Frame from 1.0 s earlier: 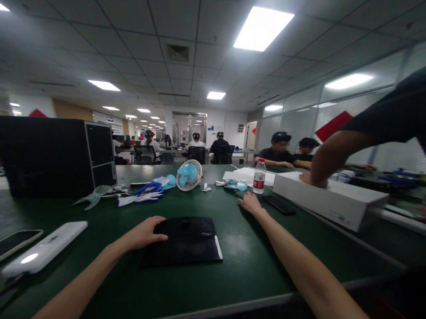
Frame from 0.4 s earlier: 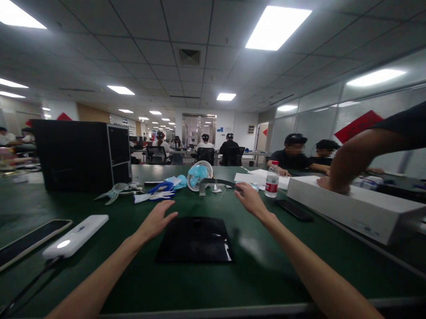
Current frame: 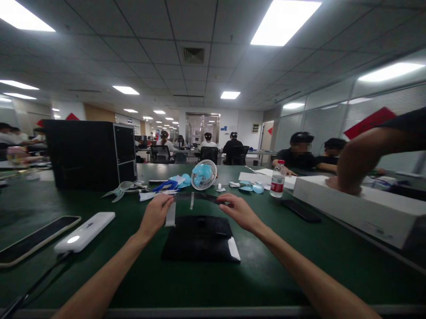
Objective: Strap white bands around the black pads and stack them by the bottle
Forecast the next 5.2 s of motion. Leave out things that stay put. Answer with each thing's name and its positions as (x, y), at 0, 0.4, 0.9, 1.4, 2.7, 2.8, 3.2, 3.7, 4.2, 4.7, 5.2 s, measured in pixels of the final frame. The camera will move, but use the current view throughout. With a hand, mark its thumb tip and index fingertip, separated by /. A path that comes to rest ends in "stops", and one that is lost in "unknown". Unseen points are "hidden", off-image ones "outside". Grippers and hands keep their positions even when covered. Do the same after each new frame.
white band with ribbon straps: (194, 198) (197, 219) (196, 243) stops
left hand: (174, 199)/(176, 198) (180, 215)/(179, 218) (175, 240)/(173, 242) (175, 240)/(173, 243) (182, 241)/(194, 244) (183, 241)/(194, 244) (184, 243)/(193, 244) (185, 243)/(194, 243) (184, 242)/(193, 243) stops
right hand: (221, 205)/(215, 202) (224, 217)/(222, 213) (223, 238)/(219, 238) (222, 238)/(219, 238) (215, 241)/(202, 242) (212, 246)/(194, 247) (206, 247)/(192, 246) (205, 251)/(191, 250) (206, 269)/(193, 267) (208, 273)/(192, 273) (204, 265)/(192, 250)

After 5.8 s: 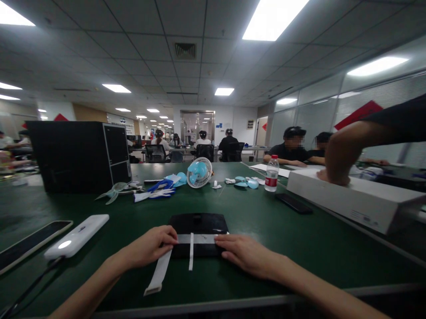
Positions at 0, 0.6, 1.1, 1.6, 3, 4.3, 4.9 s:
black pad: (197, 234) (197, 234) (197, 234) (197, 235) (272, 211) stops
white band with ribbon straps: (192, 240) (193, 240) (193, 240) (192, 240) (259, 205) (261, 205) (245, 179)
left hand: (174, 247)/(179, 250) (173, 244)/(177, 249) (177, 241)/(174, 247) (171, 211)/(170, 214) (163, 216)/(164, 215) stops
right hand: (224, 255)/(212, 245) (228, 254)/(218, 246) (220, 245)/(219, 247) (203, 225)/(200, 217) (275, 203)/(277, 204) (274, 211)/(276, 215) (257, 181)/(256, 183)

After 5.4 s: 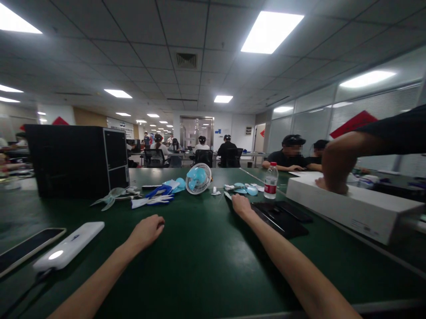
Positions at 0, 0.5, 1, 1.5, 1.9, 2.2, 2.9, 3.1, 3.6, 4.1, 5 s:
black pad: (280, 220) (280, 220) (275, 221) (274, 220) (270, 205) (247, 216) (196, 246) stops
white band with ribbon straps: (239, 196) (235, 203) (235, 203) (235, 203) (235, 203) (235, 203) (235, 203) (235, 203) (232, 201) (233, 201) (217, 190)
left hand: (163, 226)/(164, 225) (164, 226)/(164, 225) (165, 227)/(165, 227) (165, 228)/(166, 226) (166, 228)/(167, 227) (166, 228)/(167, 227) (179, 238)/(177, 222) (179, 239)/(177, 222) (178, 238)/(175, 222) (177, 236)/(174, 221) (172, 212)/(171, 203)

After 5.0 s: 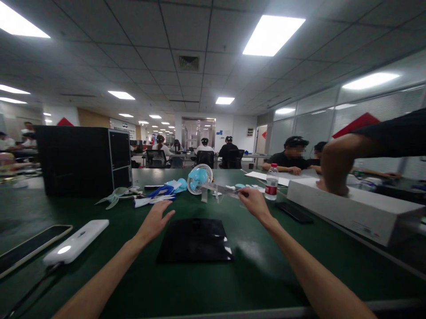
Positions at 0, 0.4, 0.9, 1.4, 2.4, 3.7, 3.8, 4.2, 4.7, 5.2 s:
white band with ribbon straps: (218, 190) (192, 206) (193, 231) (192, 246) stops
left hand: (174, 211)/(174, 202) (171, 204)/(173, 208) (177, 225)/(174, 231) (174, 242)/(171, 245) (175, 244)/(174, 243) (177, 245)/(191, 247) (177, 245)/(191, 247) (177, 244)/(191, 246) (181, 245)/(190, 249) (178, 247)/(182, 251)
right hand: (240, 194)/(236, 193) (220, 207)/(217, 207) (221, 228)/(220, 230) (219, 241)/(218, 241) (220, 244)/(219, 241) (200, 267)/(189, 265) (201, 269)/(189, 265) (201, 275)/(190, 275) (198, 264)/(187, 257) (211, 250)/(211, 256)

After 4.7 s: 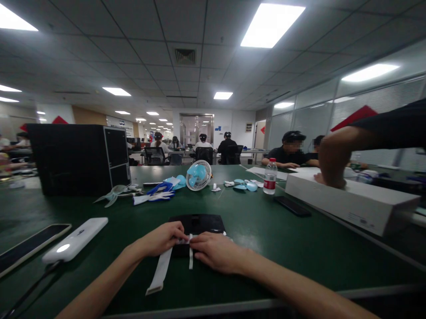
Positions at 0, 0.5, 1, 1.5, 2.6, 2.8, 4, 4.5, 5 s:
black pad: (196, 233) (196, 233) (196, 233) (196, 233) (196, 233) (196, 233) (248, 209) (279, 212) (280, 214)
white band with ribbon straps: (191, 240) (191, 240) (191, 240) (192, 240) (192, 240) (191, 240) (234, 204) (258, 206) (259, 207)
left hand: (180, 241)/(189, 244) (177, 243)/(181, 246) (173, 242)/(175, 244) (172, 242)/(175, 242) (173, 242)/(174, 242) (175, 232)/(173, 235) (159, 226)/(158, 226) stops
right hand: (197, 259)/(186, 252) (210, 244)/(210, 250) (219, 241)/(222, 246) (222, 241)/(223, 245) (220, 236)/(225, 242) (215, 229)/(211, 227) (248, 199)/(250, 202) (276, 206)/(279, 205) (279, 203)/(284, 210)

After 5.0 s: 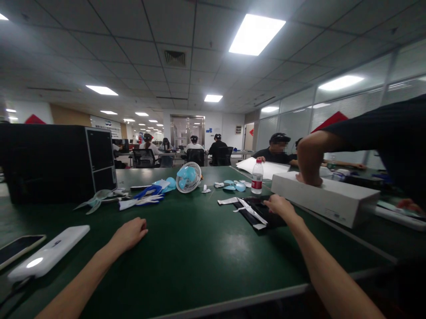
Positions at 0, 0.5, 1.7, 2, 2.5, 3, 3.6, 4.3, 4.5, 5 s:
black pad: (260, 213) (260, 213) (260, 213) (260, 213) (260, 213) (259, 211) (220, 209) (190, 234) stops
white band with ribbon straps: (246, 206) (247, 208) (232, 181) (220, 188) (222, 200) (222, 200) (222, 200) (222, 200) (222, 200) (219, 198)
left hand: (147, 231)/(145, 231) (147, 231)/(145, 231) (147, 231)/(146, 232) (147, 231)/(146, 231) (148, 231)/(146, 231) (153, 225)/(151, 225) (154, 216)/(152, 219) (171, 228)/(169, 216) (173, 231)/(171, 218) unknown
right hand: (264, 202)/(269, 209) (258, 221)/(265, 227) (243, 186)/(243, 186) (226, 188)/(224, 187) (241, 196)/(243, 195) (262, 201)/(263, 200) (225, 196)/(225, 194) (190, 221)/(188, 217) (189, 219)/(188, 215) (222, 205)/(224, 204)

